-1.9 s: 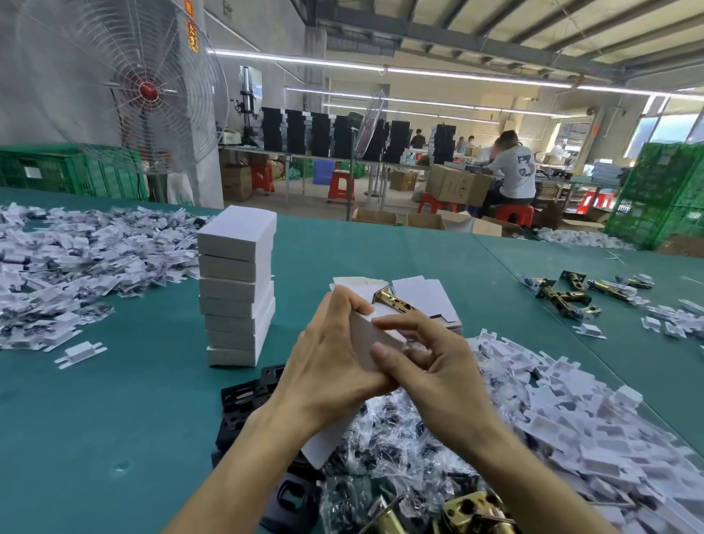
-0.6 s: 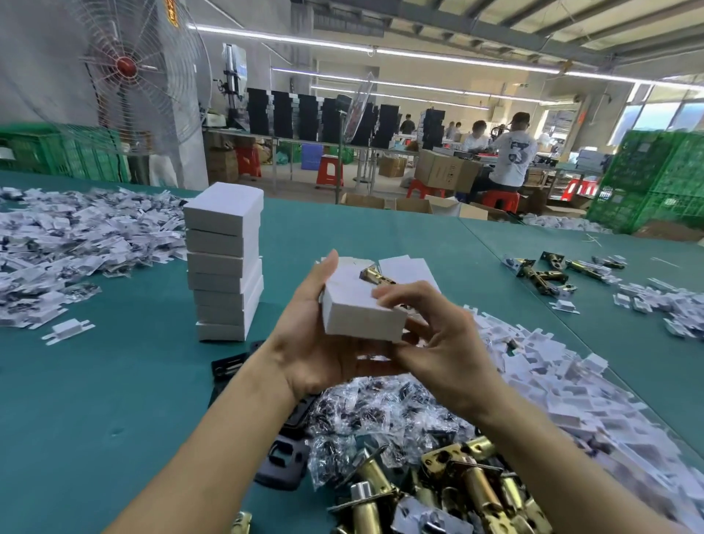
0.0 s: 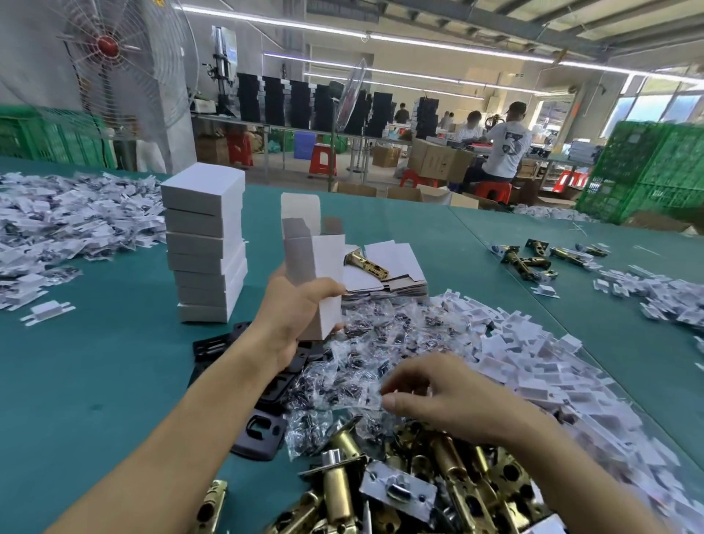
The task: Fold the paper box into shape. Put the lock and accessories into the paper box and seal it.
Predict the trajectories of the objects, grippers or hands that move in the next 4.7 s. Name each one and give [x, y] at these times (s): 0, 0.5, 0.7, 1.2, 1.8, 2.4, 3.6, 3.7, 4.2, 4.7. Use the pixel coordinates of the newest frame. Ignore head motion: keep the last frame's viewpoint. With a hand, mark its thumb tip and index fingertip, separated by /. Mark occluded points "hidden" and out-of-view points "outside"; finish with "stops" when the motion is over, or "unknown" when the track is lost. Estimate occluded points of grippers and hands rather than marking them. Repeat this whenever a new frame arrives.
white paper box: [316, 281] [313, 274] [309, 270] [318, 267] [347, 303] [348, 308] [351, 283] [354, 284] [357, 290] [354, 290]
brass door latch: [347, 443] [341, 444] [356, 408] [365, 395] [432, 264] [365, 254] hidden hidden hidden hidden
left hand: [343, 285]/[327, 260] [344, 264]/[327, 254] [330, 262]/[317, 248] [336, 272]/[324, 249] [348, 338]/[357, 306] [360, 342]/[363, 313] [373, 317]/[370, 291] stops
right hand: [379, 399]/[379, 399] [337, 428]/[325, 419] [359, 366]/[357, 370] [368, 390]/[338, 368] [427, 267]/[426, 261] [364, 260]/[366, 222] [477, 315]/[460, 300] [474, 314]/[458, 304] [471, 309]/[459, 302] [462, 309]/[458, 284]

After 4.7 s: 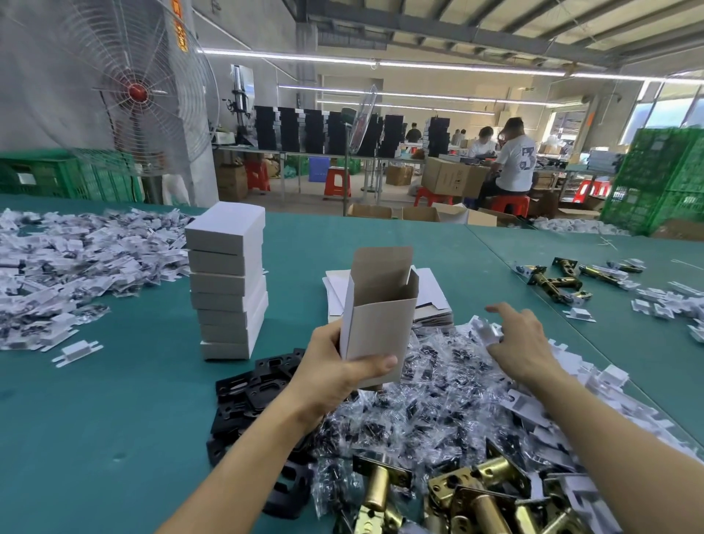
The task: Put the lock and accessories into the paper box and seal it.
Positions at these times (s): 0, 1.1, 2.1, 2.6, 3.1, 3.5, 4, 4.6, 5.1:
white paper box: [378, 330] [356, 311] [300, 262] [319, 272] [310, 267] [313, 262] [323, 279] [315, 284] [369, 332]
small white plastic insert: [487, 334] [358, 253] hidden hidden hidden hidden hidden hidden hidden
black strike plate: hidden hidden hidden hidden hidden hidden hidden [365, 323] [377, 274]
left hand: [399, 364]/[393, 332] [379, 329]/[365, 340] [321, 295]/[308, 284] [326, 295]/[315, 275] [324, 290]/[310, 268] [324, 291]/[313, 266] [335, 304]/[324, 279] [330, 306]/[319, 289] [367, 352]/[370, 324]
right hand: [491, 340]/[485, 313] [379, 245]/[385, 251] [353, 364]/[355, 365] [301, 399]/[321, 390] [307, 386]/[310, 387] [333, 355]/[328, 362] [328, 399]/[314, 381] [381, 322]/[367, 315] [397, 265]/[379, 259]

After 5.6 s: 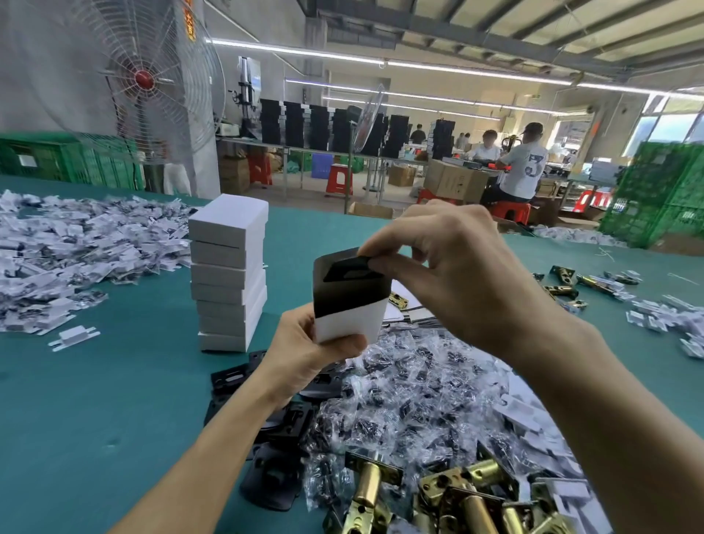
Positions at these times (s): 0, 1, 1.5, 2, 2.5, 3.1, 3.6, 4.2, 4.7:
white paper box: [350, 312] [357, 323] [349, 309] [334, 298] [349, 303] [361, 332] [369, 341] stops
black strike plate: [352, 270] [352, 293] hidden hidden hidden hidden hidden hidden hidden
small clear bag of screws: hidden hidden hidden hidden [408, 371] [379, 277] [371, 296] hidden hidden
left hand: [367, 345]/[360, 318] [373, 358]/[365, 332] [367, 349]/[355, 328] [352, 336]/[344, 319] [366, 338]/[356, 313] [376, 358]/[369, 335] [385, 361]/[382, 337] [381, 364]/[380, 340] [380, 358]/[380, 335]
right hand: [373, 259]/[358, 252] [364, 278]/[350, 277] [359, 262]/[344, 265] [419, 288]/[409, 287] [401, 369]/[393, 360] [391, 275]/[376, 265] [365, 287]/[369, 276] [364, 333]/[354, 310] [397, 322]/[398, 285]

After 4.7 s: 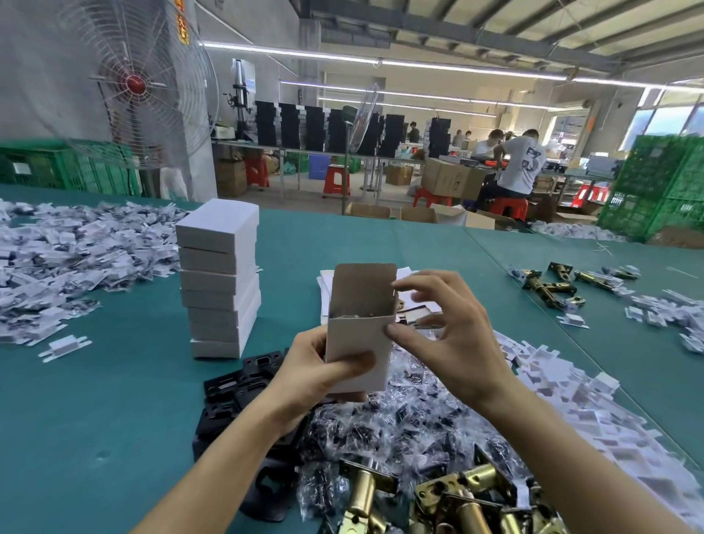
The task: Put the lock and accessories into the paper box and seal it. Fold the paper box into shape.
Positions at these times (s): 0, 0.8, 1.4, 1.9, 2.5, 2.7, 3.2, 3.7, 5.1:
white paper box: [360, 347] [384, 374] [373, 369] [381, 373] [372, 374] [372, 374] [327, 310] [302, 289] [264, 296]
left hand: [373, 363]/[373, 339] [378, 356]/[375, 335] [379, 352]/[356, 328] [375, 346]/[371, 323] [368, 354]/[365, 344] [371, 357]/[370, 341] [324, 287]/[318, 280] [359, 344]/[321, 275] [250, 337]/[274, 343]
right hand: [390, 326]/[390, 288] [398, 352]/[378, 332] [392, 340]/[393, 325] [395, 351]/[389, 324] [387, 356]/[377, 342] [389, 359]/[382, 345] [378, 318]/[377, 310] [372, 300]/[364, 291] [283, 322]/[294, 331]

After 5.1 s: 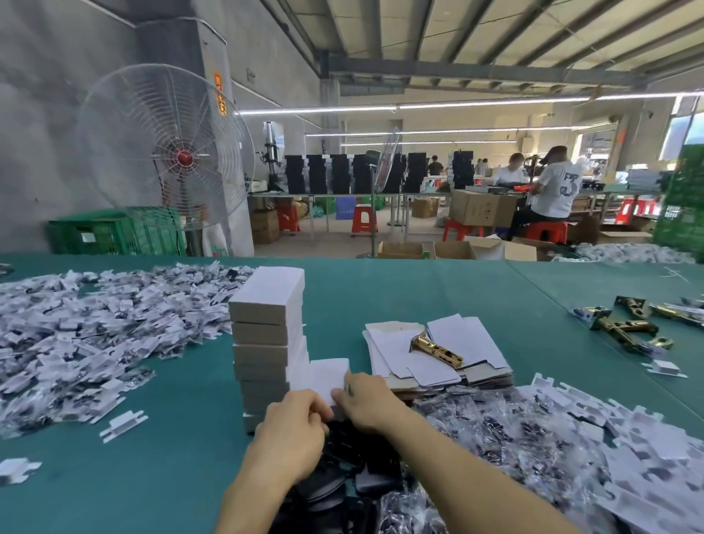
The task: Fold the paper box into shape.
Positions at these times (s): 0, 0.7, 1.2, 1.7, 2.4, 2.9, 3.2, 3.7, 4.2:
white paper box: [401, 350] [407, 351] [414, 355] [412, 357] [398, 331] [403, 334] [388, 351] [414, 381] [393, 413]
brass door latch: [437, 350] [437, 352] [452, 348] [450, 352] [454, 347] [445, 356] [447, 356] hidden hidden
left hand: [306, 413]/[332, 419] [442, 388]/[422, 366] [432, 383]/[415, 366] [424, 372]/[410, 374] [385, 355]/[386, 363] [362, 343]/[367, 356] [346, 363]/[349, 378] [360, 394]/[331, 353] [437, 436]/[406, 352]
right hand: [336, 389]/[347, 398] [449, 362]/[450, 365] [469, 353]/[467, 364] [469, 359]/[464, 369] [474, 352]/[469, 357] [462, 360]/[462, 341] [463, 330]/[455, 324] [458, 361]/[454, 356] [410, 374]/[389, 356]

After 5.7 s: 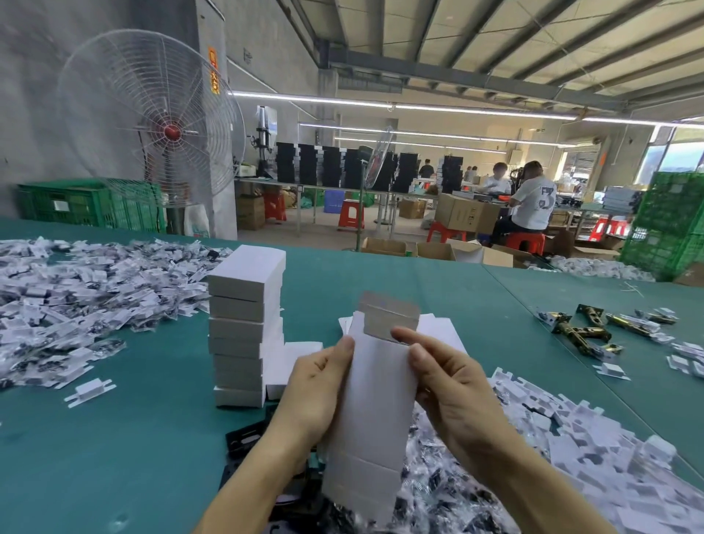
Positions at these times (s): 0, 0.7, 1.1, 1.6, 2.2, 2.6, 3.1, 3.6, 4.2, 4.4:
white paper box: [374, 407] [395, 425] [403, 426] [390, 403] [385, 391] [386, 390] [384, 391] [375, 403] [414, 338] [382, 381]
left hand: [352, 334]/[373, 366] [403, 388]/[386, 378] [406, 379]/[390, 380] [423, 432]/[385, 354] [415, 420]/[373, 339] [415, 430]/[386, 330] [406, 428]/[384, 327] [415, 412]/[381, 351] [386, 324]/[362, 333] [362, 325]/[423, 368]
right hand: [411, 351]/[390, 332] [411, 376]/[397, 379] [418, 384]/[414, 355] [398, 363]/[418, 324] [407, 372]/[394, 358] [403, 380]/[403, 367] [402, 376]/[391, 360] [406, 386]/[391, 374] [432, 372]/[461, 315] [397, 426]/[388, 378]

